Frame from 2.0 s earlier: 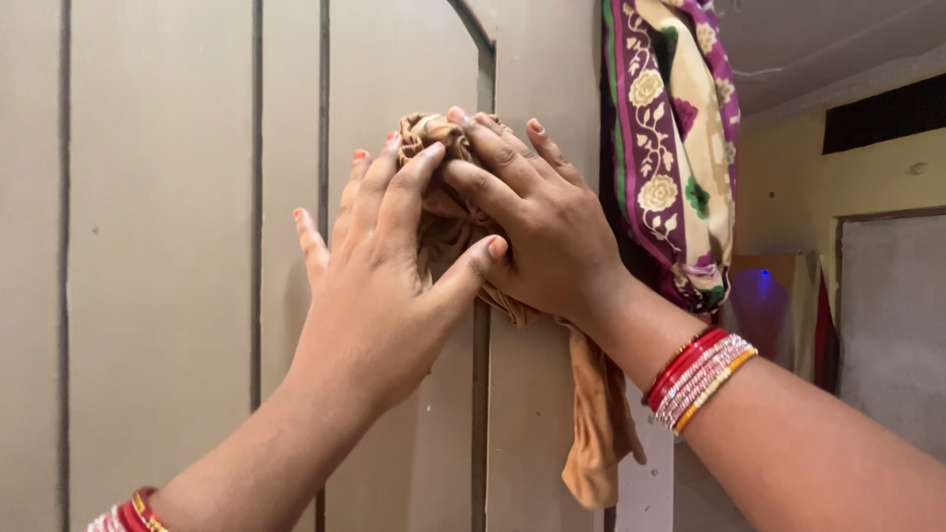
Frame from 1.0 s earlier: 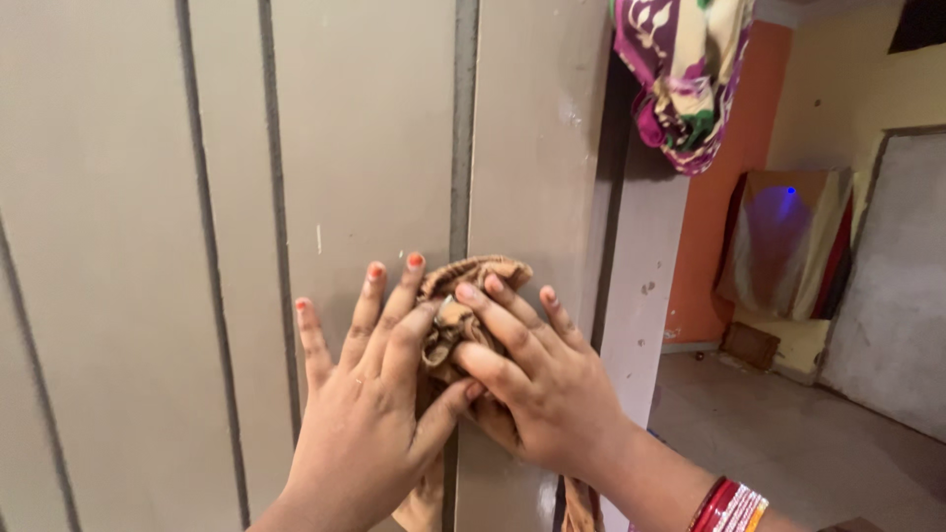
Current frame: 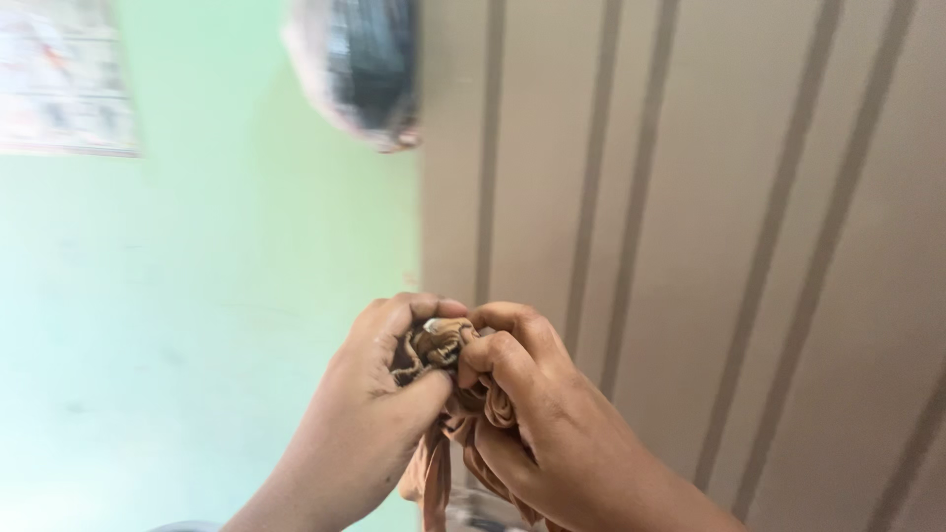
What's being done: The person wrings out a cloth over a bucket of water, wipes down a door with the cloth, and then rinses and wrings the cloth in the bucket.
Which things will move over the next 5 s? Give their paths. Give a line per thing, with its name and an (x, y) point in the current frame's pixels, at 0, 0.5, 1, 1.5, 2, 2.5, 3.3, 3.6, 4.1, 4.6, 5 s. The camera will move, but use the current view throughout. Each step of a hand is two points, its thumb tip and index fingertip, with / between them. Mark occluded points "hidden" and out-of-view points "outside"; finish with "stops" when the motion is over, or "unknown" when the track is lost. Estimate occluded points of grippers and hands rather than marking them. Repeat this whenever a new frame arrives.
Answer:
brown cloth: (448, 377) outside outside outside outside outside outside outside outside outside outside
left hand: (443, 368)/(461, 320) outside/(8, 387) outside outside outside outside outside outside outside outside outside
right hand: (476, 430)/(469, 377) outside outside outside outside outside outside outside outside outside outside

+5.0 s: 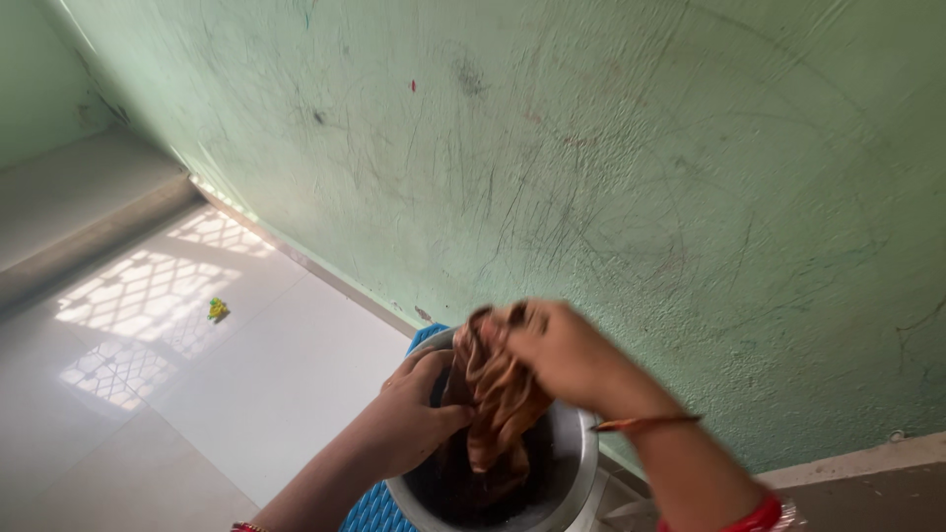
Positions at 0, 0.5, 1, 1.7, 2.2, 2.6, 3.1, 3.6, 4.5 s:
brown cloth: (495, 396) (522, 375) (472, 411) (525, 360) (523, 344) (509, 352) (520, 340) (495, 331) (511, 312)
left hand: (469, 418)/(449, 362) (453, 395)/(450, 342) (464, 411)/(447, 344) (477, 376)/(462, 353) (536, 254)/(507, 209) (485, 257)/(464, 236) (508, 289)/(475, 300) (527, 283)/(513, 297) (477, 168)/(537, 183)
right hand: (490, 330)/(494, 345) (501, 276)/(499, 303) (492, 396)/(486, 394) (580, 334)/(588, 314) (487, 382)/(489, 312) (519, 316)/(492, 326) (520, 303)/(499, 322) (461, 358)/(466, 375) (539, 284)/(485, 329)

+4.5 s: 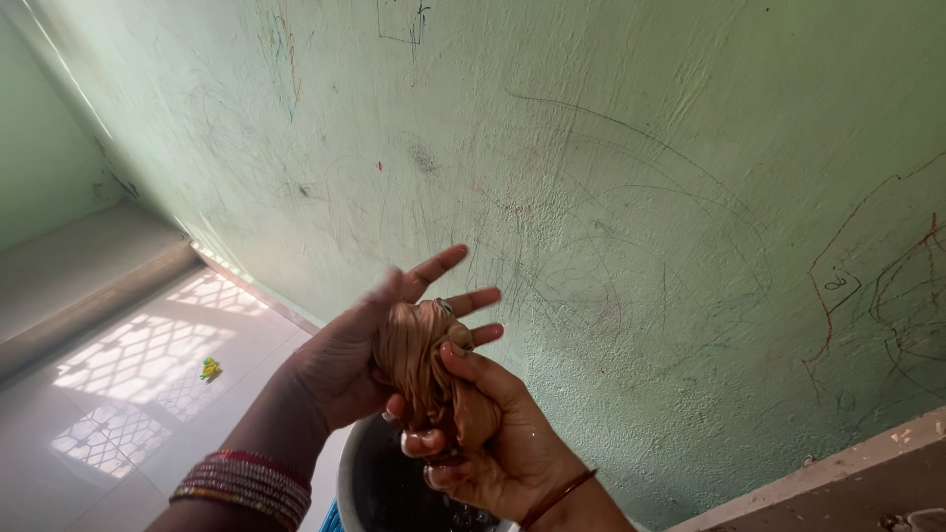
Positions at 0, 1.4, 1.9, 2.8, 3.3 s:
brown cloth: (429, 369) (466, 306) (558, 443) hidden hidden
left hand: (389, 254)/(457, 260) (528, 287)/(471, 268) (493, 203)/(506, 327) unknown
right hand: (447, 344)/(407, 386) (428, 399)/(494, 289) unknown

